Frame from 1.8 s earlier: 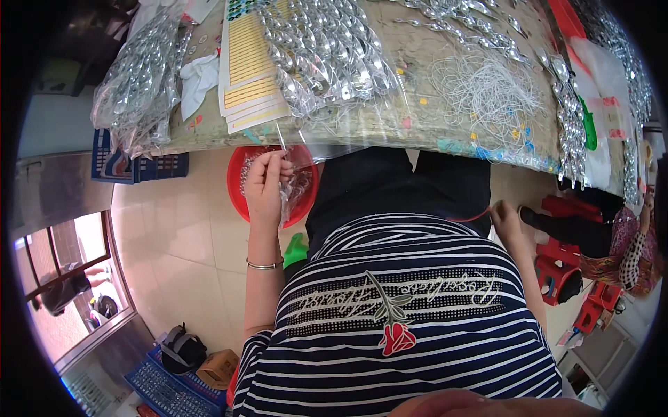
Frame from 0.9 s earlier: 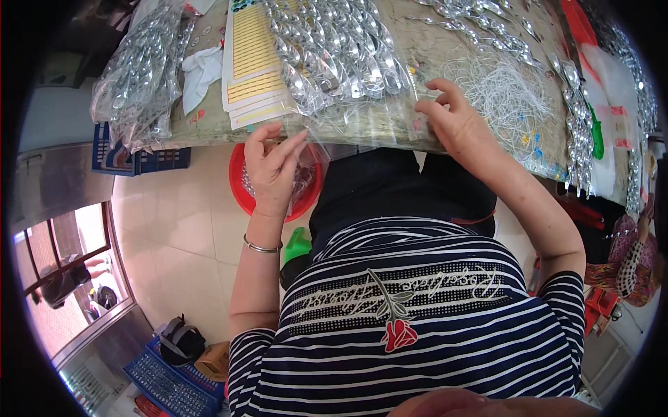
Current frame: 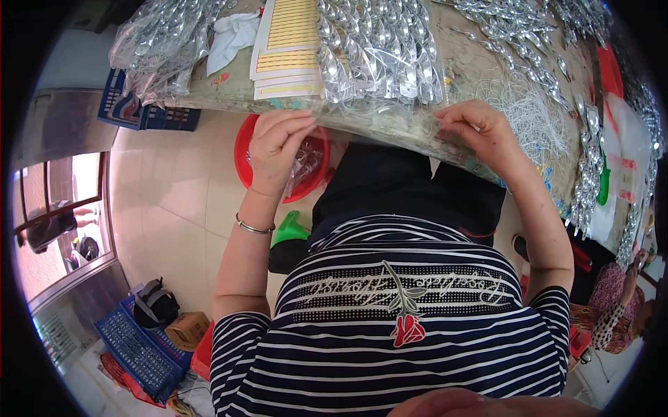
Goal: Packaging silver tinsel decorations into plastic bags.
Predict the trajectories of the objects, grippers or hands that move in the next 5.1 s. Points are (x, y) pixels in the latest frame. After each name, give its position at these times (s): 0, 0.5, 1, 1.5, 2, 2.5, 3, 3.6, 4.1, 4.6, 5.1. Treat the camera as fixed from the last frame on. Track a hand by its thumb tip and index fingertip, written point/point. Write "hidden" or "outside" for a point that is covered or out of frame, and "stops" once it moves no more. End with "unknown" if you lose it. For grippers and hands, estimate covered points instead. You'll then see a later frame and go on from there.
clear plastic bag of silver spirals: (378, 52) (376, 52) (374, 35) (368, 33) (369, 31) (369, 44) (344, 70) (284, 132) (271, 222) (252, 162) (276, 154)
left hand: (308, 129)/(310, 121) (300, 118)/(302, 115) (311, 99)/(301, 110) (320, 90)/(320, 97) (321, 81)/(328, 95) (343, 90)/(352, 83) (316, 158)/(312, 132) (310, 208)/(303, 178) (279, 262)/(288, 256) (244, 225)/(248, 223) (290, 202)/(290, 196)
right hand: (450, 127)/(447, 122) (455, 103)/(451, 101) (447, 97)/(453, 86) (433, 79)/(438, 87) (445, 65)/(435, 70) (449, 67)/(442, 68) (417, 126)/(414, 102) (376, 169)/(363, 137) (292, 225)/(301, 215) (292, 168)/(317, 161) (305, 178)/(311, 174)

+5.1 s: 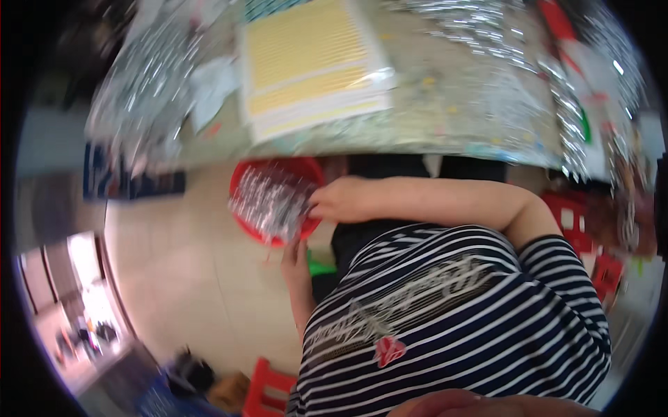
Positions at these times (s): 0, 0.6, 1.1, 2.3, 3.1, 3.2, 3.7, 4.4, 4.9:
twisted silver spiral strip: hidden hidden hidden (420, 40) (480, 101) (509, 107) (442, 122) (407, 133) (398, 138)
thin white string: hidden hidden hidden hidden hidden hidden hidden (448, 72) (461, 67)
left hand: (302, 244)/(300, 238) (351, 200)/(353, 191) (377, 184)/(376, 177) (370, 190)/(369, 181) (407, 112)/(385, 59) (403, 108)/(372, 51) (321, 70)/(315, 47) (411, 136)/(413, 144) (409, 144)/(410, 144)
right hand: (314, 216)/(317, 210) (516, 141)/(506, 128) (531, 141)/(523, 131) (423, 45)/(420, 33) (485, 142)/(486, 124) (523, 142)/(516, 124) (512, 155)/(492, 143) (453, 76)/(452, 70) (465, 68)/(465, 71)

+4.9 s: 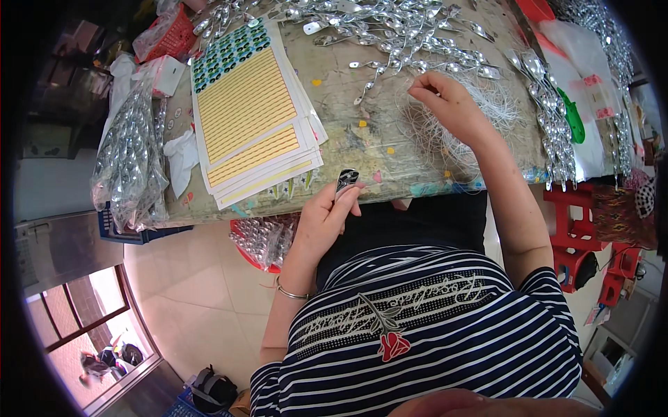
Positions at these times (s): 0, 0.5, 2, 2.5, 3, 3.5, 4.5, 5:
twisted silver spiral strip: (344, 186) (370, 118) (348, 133) (360, 157) (361, 158) (352, 156) (354, 160) (366, 167)
thin white string: (411, 92) (403, 106) (394, 130) (381, 163) (369, 175) (372, 155) stops
left hand: (353, 191)/(360, 188) (392, 130)/(387, 121) (365, 145)/(365, 136) (366, 172)/(368, 146) (363, 174)/(364, 144) (355, 174)/(358, 147) (358, 180)/(359, 157) (371, 189)/(370, 157)
right hand: (415, 92)/(418, 94) (412, 99)/(413, 101) (406, 130)/(396, 129) (395, 166)/(390, 164) (393, 179)/(388, 178) (400, 167)/(397, 163) (398, 168)/(396, 164) (390, 167)/(387, 159)

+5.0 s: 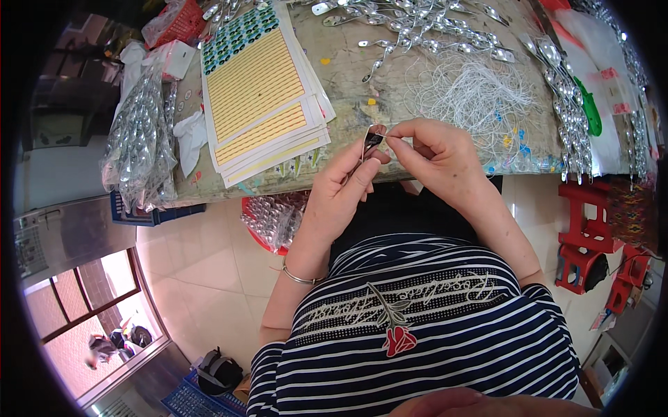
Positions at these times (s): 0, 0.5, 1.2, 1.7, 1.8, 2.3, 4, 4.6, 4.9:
twisted silver spiral strip: (372, 144) (380, 160) (393, 173) (332, 195) (315, 213) (359, 191) (363, 197) stops
thin white string: (380, 134) (377, 155) (382, 155) (379, 180) (387, 167) (359, 168) (413, 169) stops
left hand: (376, 166)/(376, 134) (383, 180)/(382, 141) (389, 168)/(395, 154) (339, 169)/(342, 173) (327, 175)/(329, 178) (363, 166)/(365, 168) (392, 188)/(397, 187) stops
right hand: (396, 143)/(393, 136) (389, 151)/(388, 132) (388, 147)/(385, 151) (417, 172)/(418, 169) (445, 158)/(445, 157) (413, 164)/(408, 150) (440, 147)/(439, 141) (437, 128)/(424, 129) (434, 127)/(421, 128)

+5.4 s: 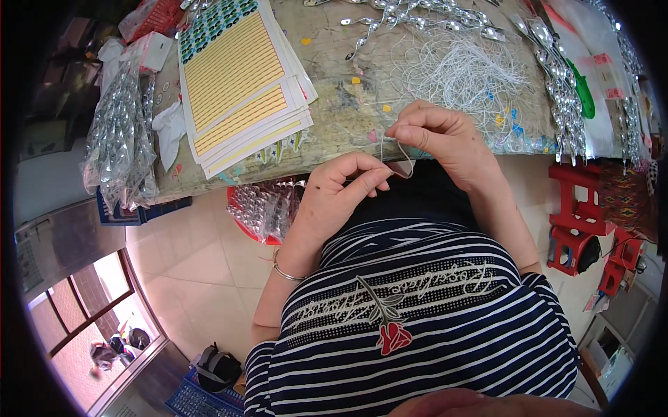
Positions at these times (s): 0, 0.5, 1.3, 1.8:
thin white string: (403, 154) (388, 158) (388, 145) (393, 142)
left hand: (381, 175)/(386, 174) (383, 179)/(387, 179) (382, 151)/(386, 142) (380, 153)/(386, 148)
right hand: (400, 131)/(393, 133) (390, 139)/(383, 137) (399, 133)/(392, 136) (424, 121)/(404, 131)

